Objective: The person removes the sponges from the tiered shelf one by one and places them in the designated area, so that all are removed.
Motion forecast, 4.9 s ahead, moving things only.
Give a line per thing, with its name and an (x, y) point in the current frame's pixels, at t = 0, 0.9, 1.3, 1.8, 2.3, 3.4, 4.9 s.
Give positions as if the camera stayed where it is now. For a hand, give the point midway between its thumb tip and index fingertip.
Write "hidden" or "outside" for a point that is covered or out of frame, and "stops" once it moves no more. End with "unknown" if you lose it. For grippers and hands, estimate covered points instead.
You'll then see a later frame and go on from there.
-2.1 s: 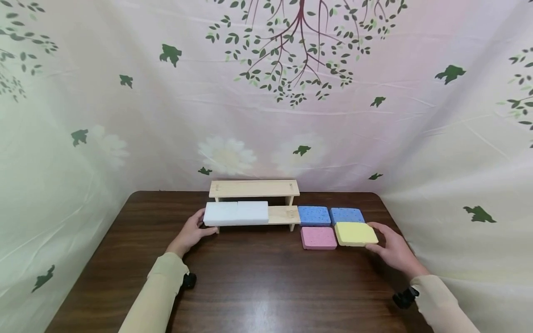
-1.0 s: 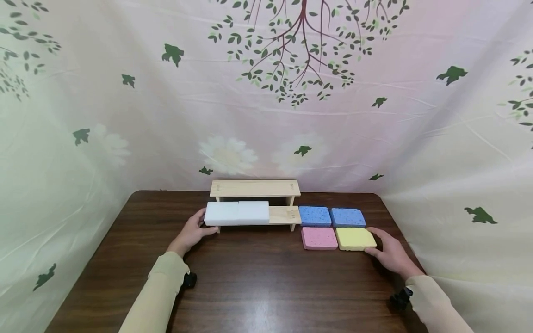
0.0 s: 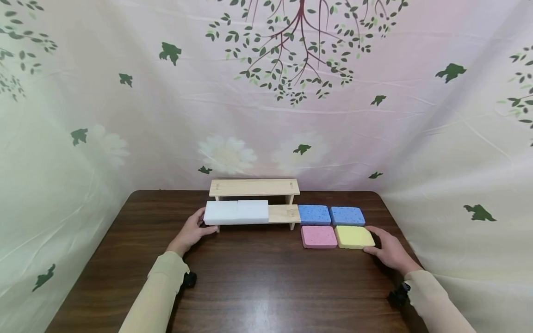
white sponge: (253, 212) (253, 212) (253, 212) (253, 212) (253, 212) (253, 212) (269, 216)
right hand: (371, 241) (357, 222) (319, 221) (285, 217) (269, 212) (266, 211) (283, 217)

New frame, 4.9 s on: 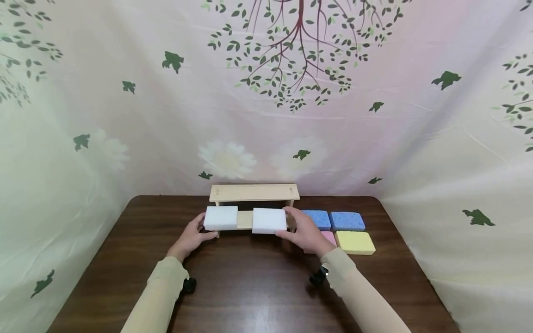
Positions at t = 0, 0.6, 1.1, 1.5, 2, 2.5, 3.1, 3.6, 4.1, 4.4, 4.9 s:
white sponge: (269, 220) (285, 228) (299, 236) (308, 240) (315, 246) (320, 256) (322, 263) (325, 265) stops
right hand: (283, 221) (299, 230) (312, 238) (322, 243) (330, 250) (335, 258) (337, 264) (339, 268) stops

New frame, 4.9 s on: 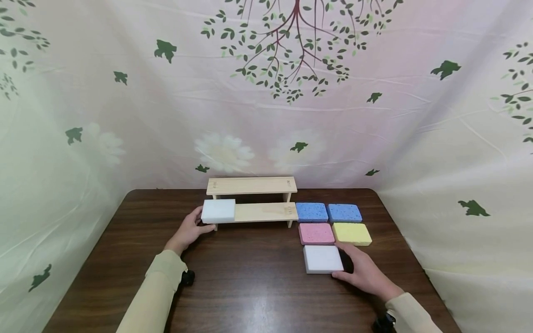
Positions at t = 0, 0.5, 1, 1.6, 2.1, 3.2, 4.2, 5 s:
right hand: (338, 260) (339, 259) (334, 252) (314, 243) (297, 234) (264, 220) (243, 214) (235, 211)

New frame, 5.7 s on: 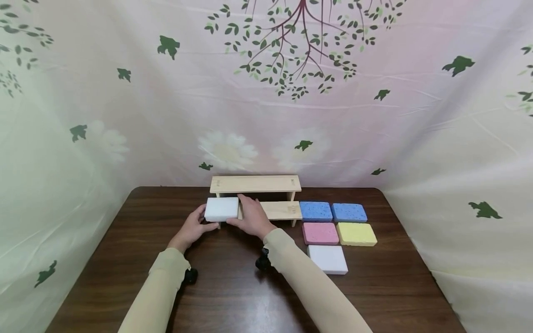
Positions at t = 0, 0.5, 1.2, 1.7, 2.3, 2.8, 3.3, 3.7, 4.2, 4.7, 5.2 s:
white sponge: (222, 209) (224, 209) (231, 211) (242, 214) (256, 216) (269, 219) (280, 222) (293, 226) (312, 231) (336, 237) (359, 244)
right hand: (235, 208) (236, 207) (245, 210) (256, 213) (270, 215) (283, 220) (293, 223) (307, 228) (328, 234) (352, 240) (374, 247)

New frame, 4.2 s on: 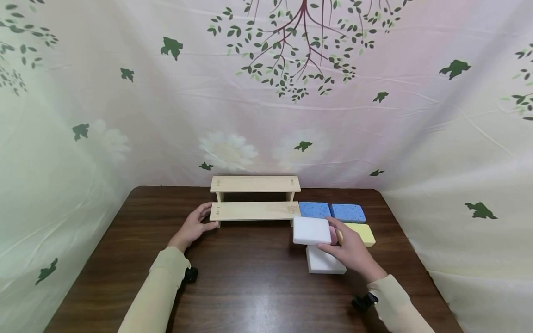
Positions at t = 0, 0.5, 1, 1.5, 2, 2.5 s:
white sponge: (311, 230) (335, 236) (358, 244) (369, 255) (364, 260) (364, 259)
right hand: (327, 233) (351, 239) (373, 247) (385, 258) (380, 264) (380, 263)

